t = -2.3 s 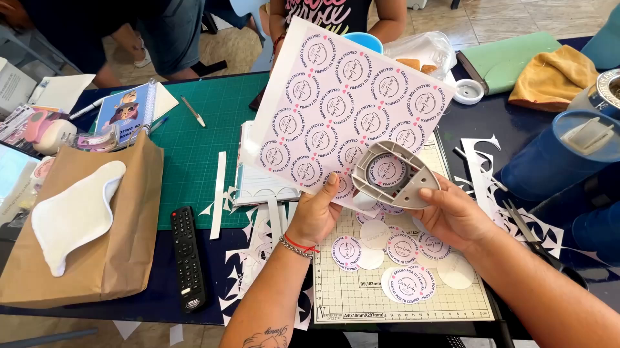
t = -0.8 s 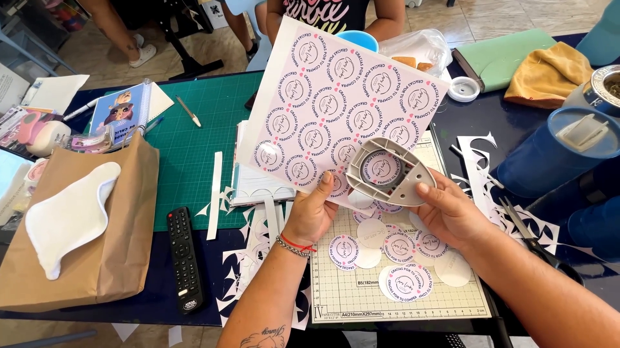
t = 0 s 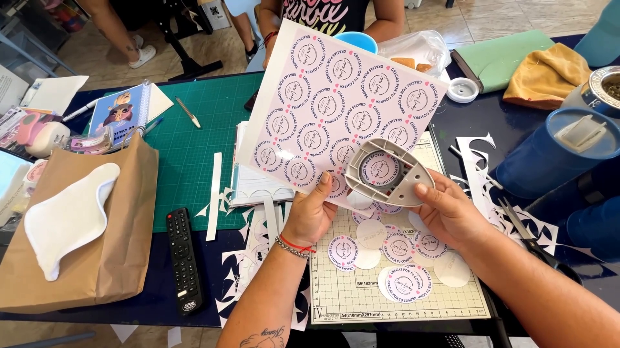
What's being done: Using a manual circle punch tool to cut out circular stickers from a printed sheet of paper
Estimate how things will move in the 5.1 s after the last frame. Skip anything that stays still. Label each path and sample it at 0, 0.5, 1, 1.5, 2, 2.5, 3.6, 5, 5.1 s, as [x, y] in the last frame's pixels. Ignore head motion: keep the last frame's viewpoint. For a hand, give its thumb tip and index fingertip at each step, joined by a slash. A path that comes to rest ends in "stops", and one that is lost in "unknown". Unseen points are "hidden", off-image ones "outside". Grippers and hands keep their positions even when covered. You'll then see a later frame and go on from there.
printed sticker sheet: [339, 116] [339, 115] [334, 111] [334, 113] [338, 160] [334, 198] [347, 192] [324, 107] [315, 105]
pink and gray circle punch: [387, 173] [387, 174] [389, 174] [387, 177] [383, 191] [387, 189] [389, 186] [394, 193] [394, 194]
left hand: [328, 174]/[330, 153] [326, 175]/[329, 153] [324, 175]/[327, 151] [325, 178]/[327, 154] [328, 191]/[326, 170] [354, 201]/[362, 189] [360, 204]/[370, 179] [312, 172]/[315, 151] [307, 174]/[307, 151]
right hand: [415, 186]/[401, 167] [414, 187]/[402, 166] [415, 186]/[406, 162] [411, 193]/[411, 176] [402, 198]/[404, 167] [402, 203]/[411, 164] [407, 238]/[407, 163] [402, 206]/[405, 173] [403, 204]/[404, 173]

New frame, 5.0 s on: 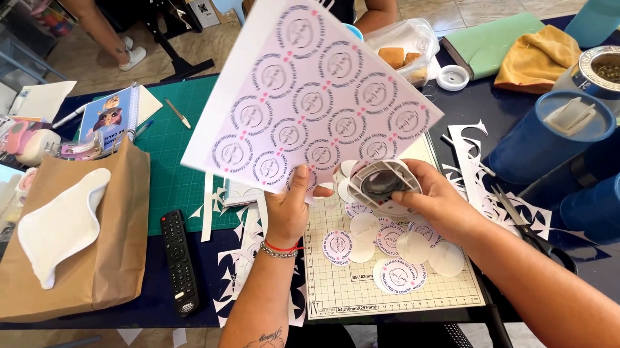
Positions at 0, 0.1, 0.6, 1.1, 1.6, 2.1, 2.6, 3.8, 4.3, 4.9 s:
printed sticker sheet: [308, 102] [299, 100] [282, 99] [286, 94] [320, 103] [328, 109] stops
pink and gray circle punch: [385, 186] [385, 186] [377, 191] [390, 181] [391, 176] stops
left hand: [300, 168]/[302, 147] [295, 170]/[293, 148] [283, 164]/[282, 145] [281, 161]/[277, 147] [301, 165]/[303, 149] [309, 175]/[313, 160] [311, 173]/[313, 154] [307, 173]/[308, 155] stops
right hand: [393, 198]/[395, 165] [393, 196]/[395, 165] [388, 216]/[396, 170] [401, 191]/[403, 162] [403, 183]/[400, 168] [408, 181]/[407, 174] stops

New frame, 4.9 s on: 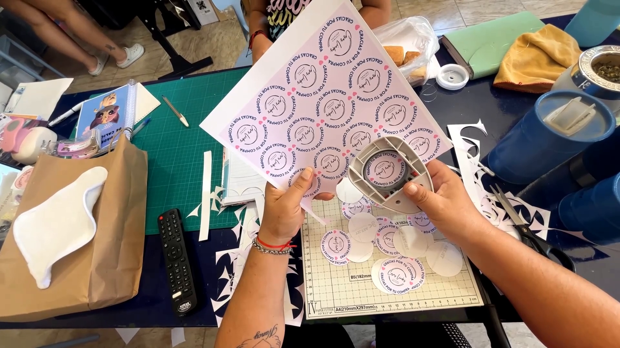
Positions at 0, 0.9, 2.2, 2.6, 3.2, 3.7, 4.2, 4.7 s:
printed sticker sheet: [325, 107] [325, 107] [324, 107] [324, 107] [324, 107] [319, 100] [311, 113] [319, 109]
pink and gray circle punch: [389, 174] [389, 175] [388, 175] [388, 175] [388, 174] [389, 176] [372, 185] [373, 183]
left hand: [307, 175]/[306, 156] [307, 170]/[308, 152] [304, 171]/[307, 153] [304, 173]/[308, 157] [303, 172]/[307, 157] [361, 229]/[361, 190] [393, 221]/[369, 182] [385, 218]/[367, 187]
right hand: [403, 182]/[405, 175] [398, 183]/[402, 177] [401, 183]/[403, 173] [399, 183]/[402, 176] [400, 183]/[403, 173] [401, 187]/[402, 175] [380, 196]/[385, 180] [376, 203]/[379, 182]

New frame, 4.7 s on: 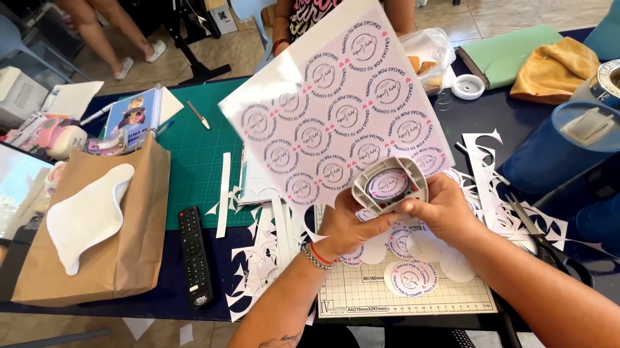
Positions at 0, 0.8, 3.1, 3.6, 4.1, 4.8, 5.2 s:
printed sticker sheet: [339, 114] [336, 217] hidden [305, 145] [335, 140] [280, 116] [269, 110]
pink and gray circle punch: [390, 188] [397, 173] [387, 178] [377, 197] [386, 196] [377, 207] [388, 189]
left hand: [402, 221]/[384, 191] [360, 192]/[364, 186] unknown
right hand: [393, 207]/[396, 187] [410, 191]/[441, 154] [400, 208]/[386, 188] [381, 217]/[394, 199] [387, 214]/[398, 194] [386, 226]/[393, 196] [392, 206]/[394, 191]

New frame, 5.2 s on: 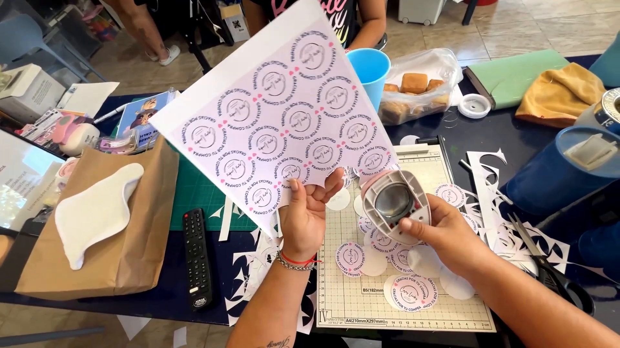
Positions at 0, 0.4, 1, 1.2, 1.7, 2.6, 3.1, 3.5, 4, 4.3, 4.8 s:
printed sticker sheet: [281, 121] [279, 118] [283, 121] [283, 119] [316, 125] [325, 125] stops
pink and gray circle punch: [395, 205] [395, 208] [396, 208] [397, 207] [406, 196] stops
left hand: [296, 184]/[321, 175] [290, 182]/[319, 176] [295, 181]/[325, 177] [295, 182]/[325, 179] [322, 184]/[357, 190] [324, 185]/[355, 206] [325, 185]/[362, 203] [325, 185]/[364, 201] [325, 184]/[364, 200] [325, 184]/[360, 203] [324, 184]/[356, 205]
right hand: [398, 223]/[401, 207] [393, 228]/[399, 209] [394, 227]/[401, 207] [395, 226]/[403, 206] [400, 215]/[408, 202] [406, 213]/[413, 201] [404, 215]/[413, 201] [403, 215]/[417, 196] [402, 215]/[414, 190] [406, 213]/[413, 194] [405, 212]/[410, 195]

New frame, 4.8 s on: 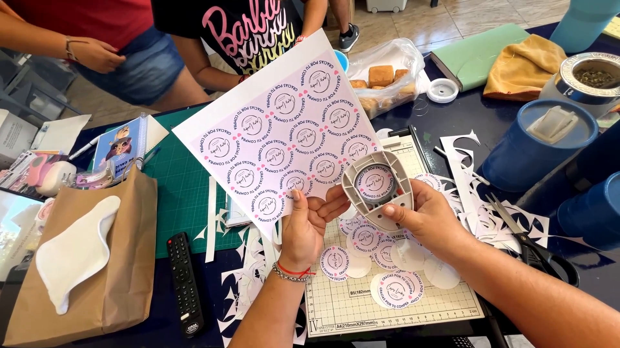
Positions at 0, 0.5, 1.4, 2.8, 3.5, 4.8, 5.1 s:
left hand: [293, 191]/[328, 208] [293, 192]/[329, 206] [293, 192]/[328, 207] [292, 191]/[328, 206] [291, 192]/[326, 208] [300, 198]/[326, 200] [299, 198]/[331, 194]

